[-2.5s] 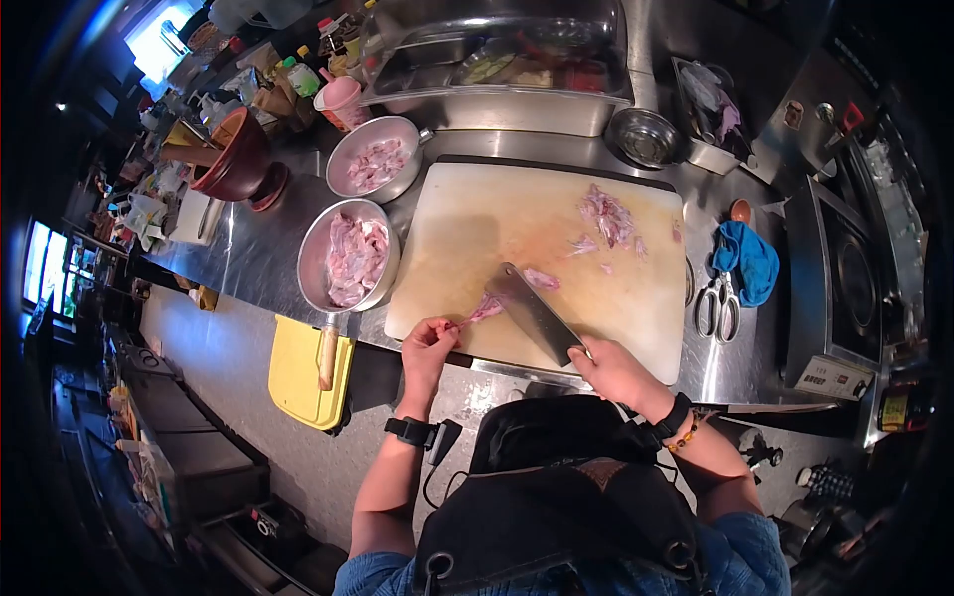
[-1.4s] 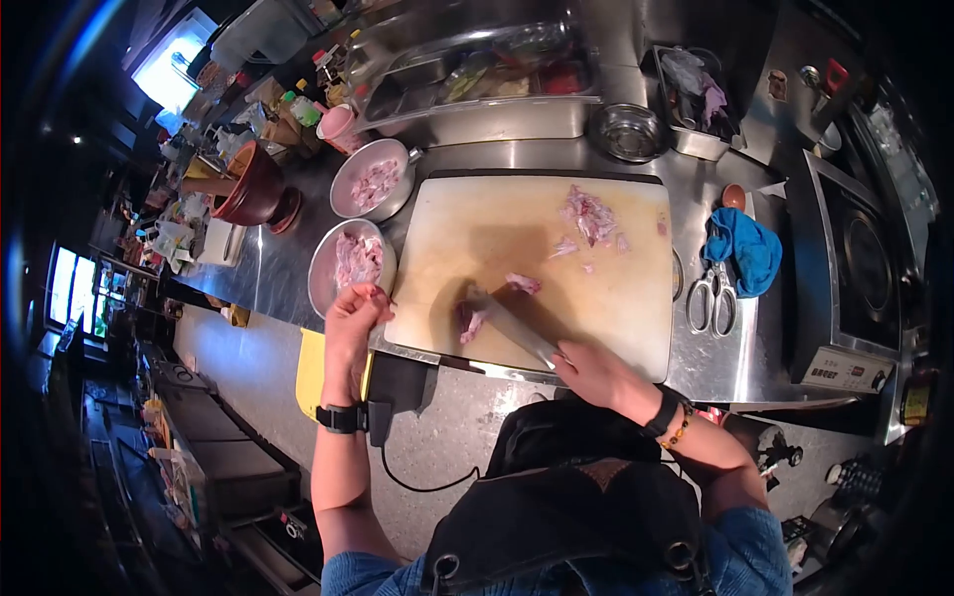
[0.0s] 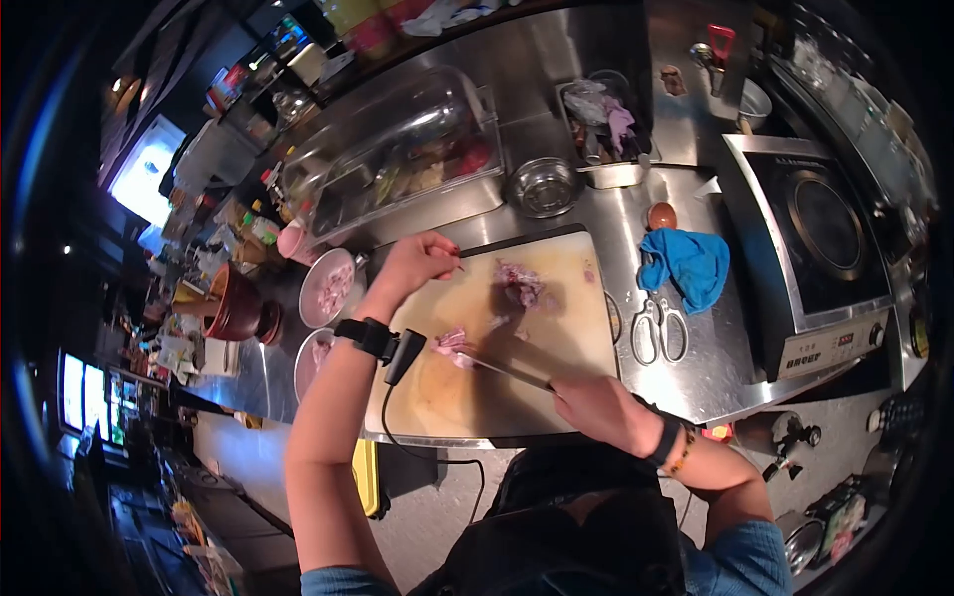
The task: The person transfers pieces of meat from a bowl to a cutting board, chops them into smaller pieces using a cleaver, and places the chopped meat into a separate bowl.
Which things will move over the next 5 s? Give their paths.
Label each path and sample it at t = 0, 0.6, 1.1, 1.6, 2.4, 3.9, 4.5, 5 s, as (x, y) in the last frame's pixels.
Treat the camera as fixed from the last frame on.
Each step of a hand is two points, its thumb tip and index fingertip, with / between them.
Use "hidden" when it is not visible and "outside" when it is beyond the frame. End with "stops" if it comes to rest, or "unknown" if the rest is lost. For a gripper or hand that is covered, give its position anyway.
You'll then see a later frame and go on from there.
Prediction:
steel cleaver: (510, 371) (638, 349) (523, 367) (485, 355) (376, 339) (356, 350) (453, 396) (449, 393)
small raw meat strip: (452, 349) (452, 349) (424, 348) (419, 384) (430, 384) (421, 386) (444, 365) (447, 360)
left hand: (451, 264)/(454, 254) (465, 307)/(464, 297) (424, 366)/(426, 358) (423, 406)/(421, 398) (427, 402)/(425, 393) (430, 404)/(426, 402) (432, 400)/(430, 397) (422, 410)/(420, 409)
right hand: (561, 396)/(564, 396) (661, 401)/(663, 406) (568, 407)/(575, 414) (517, 384)/(529, 380) (415, 382)/(430, 376) (398, 392)/(406, 380) (486, 421)/(499, 415) (484, 416)/(498, 413)

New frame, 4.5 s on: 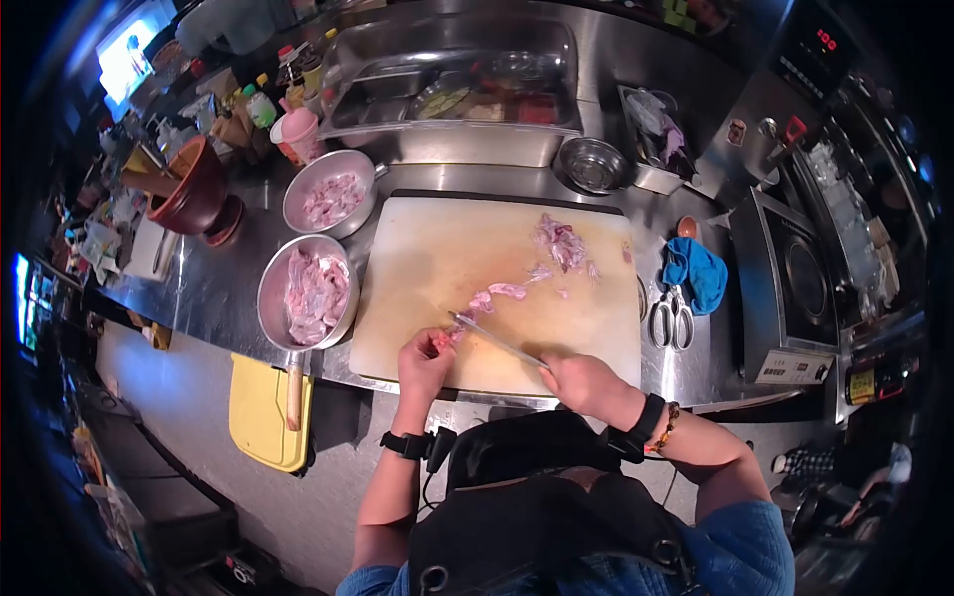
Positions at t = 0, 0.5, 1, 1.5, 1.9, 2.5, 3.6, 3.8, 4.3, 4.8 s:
steel cleaver: (501, 341) (499, 337) (531, 341) (544, 313) (514, 309) (503, 311) (539, 329) stops
small raw meat strip: (475, 307) (482, 302) (487, 303) (493, 303) (471, 295) (461, 307) (341, 208) hidden hidden hidden
left hand: (452, 345)/(451, 341) (440, 355)/(439, 353) (452, 313)/(446, 303) (498, 326)/(485, 277) (488, 303)/(465, 275) (451, 284)/(460, 287) (301, 181)/(346, 192) (272, 143)/(306, 168) (299, 240)/(300, 244) (303, 287)/(294, 271)
right hand: (542, 373)/(548, 369) (540, 367)/(548, 367) (568, 372)/(573, 374) (567, 349)/(566, 363) (541, 351)/(544, 353) (542, 352)/(548, 353) (569, 367)/(576, 368) (570, 367)/(576, 370) (569, 365)/(572, 362) (566, 367)/(570, 364)

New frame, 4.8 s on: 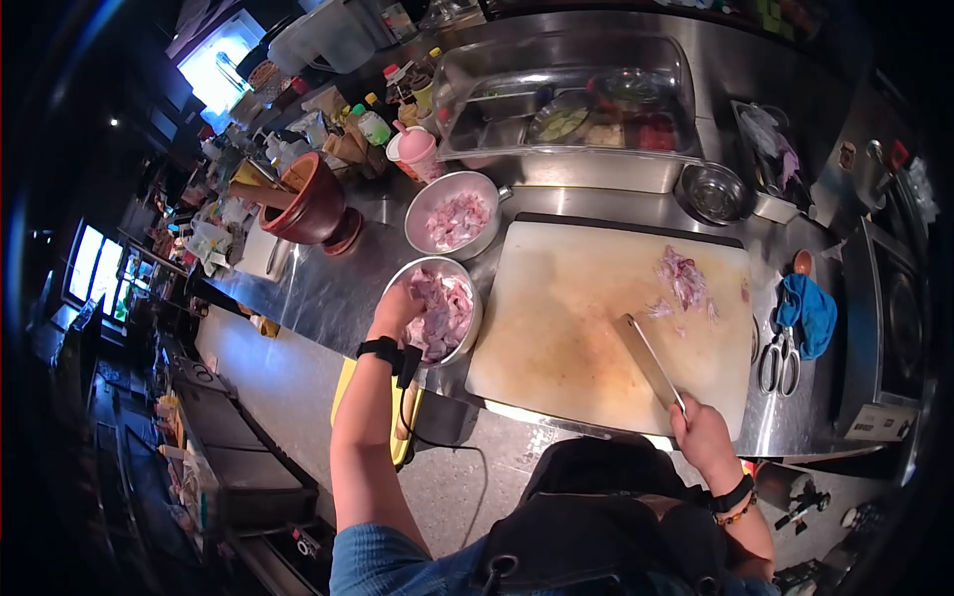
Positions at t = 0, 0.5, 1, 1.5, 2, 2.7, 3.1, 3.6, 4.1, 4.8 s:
steel cleaver: (651, 362) (650, 362) (649, 367) (695, 328) (713, 329) (656, 296) (652, 288) (648, 316) (703, 318) (698, 297)
raw meat leg piece: hidden hidden (367, 257) (453, 239) (644, 330) (644, 335) (643, 337) (635, 343) (611, 307) (651, 339)
left hand: (424, 305)/(415, 289) (421, 292)/(417, 289) (361, 258)/(366, 253) (455, 246)/(456, 236) (644, 334)/(634, 320) (623, 363)/(624, 343) (633, 367)/(635, 349) (618, 365)/(620, 349) (603, 324)/(604, 303) (627, 375)/(628, 358)
right hand: (674, 410)/(678, 407) (674, 410)/(679, 406) (674, 412)/(676, 405) (712, 373)/(705, 372) (726, 385)/(720, 384) (685, 350)/(690, 347) (682, 340)/(685, 332) (676, 358)/(682, 355) (718, 366)/(712, 374) (722, 361)/(722, 358)

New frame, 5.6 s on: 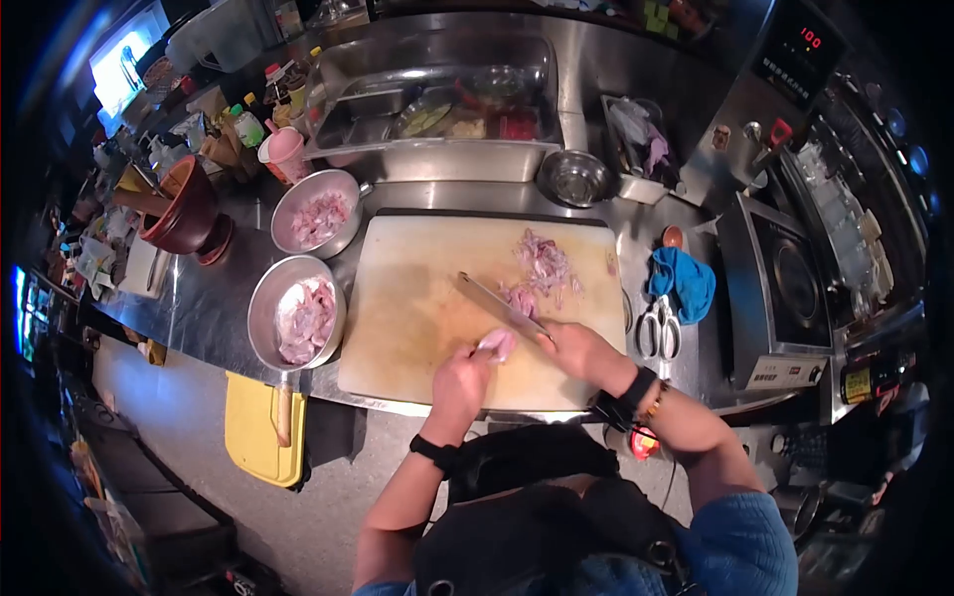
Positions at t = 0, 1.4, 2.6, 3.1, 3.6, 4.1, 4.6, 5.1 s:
steel cleaver: (501, 307) (545, 315) (445, 332) (419, 317) (500, 355) (612, 313) (542, 341) (491, 306)
raw meat leg piece: (496, 344) (495, 325) (459, 328) (456, 328) (458, 319) (495, 304) (458, 335) (454, 354)
left hand: (485, 365)/(491, 351) (485, 355)/(481, 332) (456, 372)/(449, 365) (455, 373)/(448, 371) (449, 370)/(437, 363) (505, 317)/(497, 303) (439, 359)/(433, 343) (459, 389)/(451, 375)
right hand: (539, 331)/(542, 328) (566, 363)/(567, 366) (500, 355)/(509, 353) (473, 351)/(479, 344) (546, 379)/(550, 374) (629, 363)/(625, 375) (584, 380)/(587, 388) (540, 342)/(542, 338)

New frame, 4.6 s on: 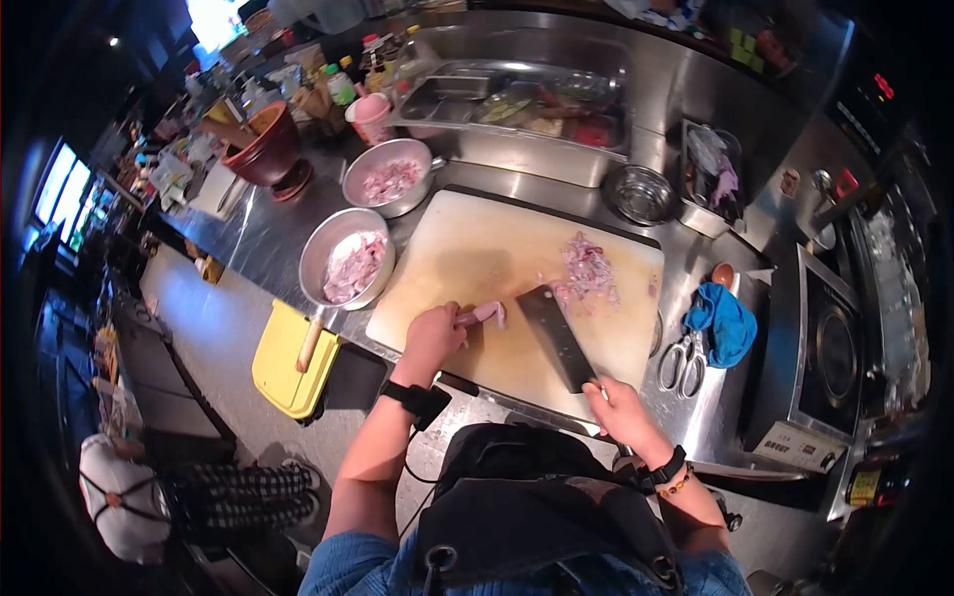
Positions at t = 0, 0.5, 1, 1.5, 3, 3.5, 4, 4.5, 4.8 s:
steel cleaver: (559, 338) (519, 292) (485, 321) (520, 303) (463, 286) (472, 338) (520, 341) (532, 331) (487, 307)
raw meat leg piece: (484, 313) (474, 328) (451, 348) (470, 329) (469, 334) (463, 349) (470, 323) (501, 310) (448, 284)
left hand: (461, 331)/(460, 315) (470, 362)/(468, 348) (442, 354)/(443, 343) (469, 355)/(460, 338) (463, 364)/(452, 356) (452, 357)/(448, 355) (455, 339)/(449, 322) (506, 329)/(499, 289) (463, 287)/(452, 268)
right hand: (588, 387)/(590, 398) (553, 337)/(559, 335) (523, 358)/(533, 353) (547, 357)/(554, 363) (504, 338)/(513, 333) (509, 369)/(520, 367) (550, 383)/(554, 397) (546, 367)/(548, 383) (507, 354)/(518, 358)

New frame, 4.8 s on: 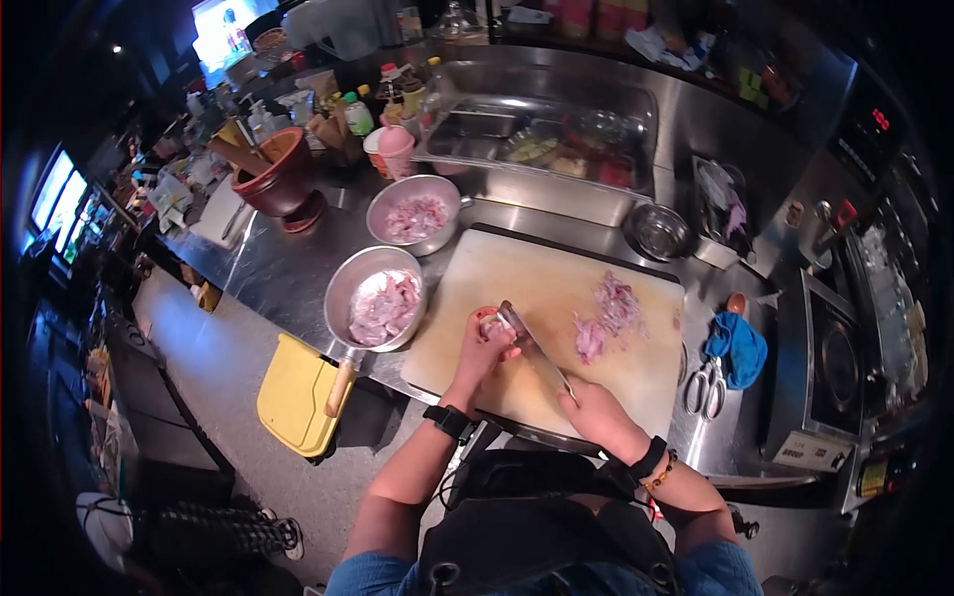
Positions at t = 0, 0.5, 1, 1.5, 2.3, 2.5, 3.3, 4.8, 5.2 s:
steel cleaver: (537, 349) (558, 324) (669, 353) (619, 359) (573, 310) (569, 306) (564, 312) (537, 348) (584, 353)
raw meat leg piece: (493, 326) (409, 221) hidden hidden hidden hidden hidden hidden hidden
bony raw meat chunk: (589, 338) (589, 338) (590, 342) (570, 344) (553, 350) (556, 349) (558, 356) (541, 370) (527, 360)
left hand: (509, 329)/(494, 310) (397, 204)/(408, 207) (581, 330)/(576, 320) (548, 356)/(535, 351) (524, 365)/(518, 363) (527, 369)/(520, 368) (527, 384)/(525, 382) (507, 381)/(502, 378) (507, 363)/(502, 363)
right hand: (559, 392)/(568, 396) (587, 378)/(591, 380) (673, 407)/(667, 415) (642, 406)/(640, 409) (610, 337)/(612, 335) (605, 338)/(607, 340) (596, 349)/(599, 348) (576, 373)/(581, 368) (614, 385)/(616, 385)

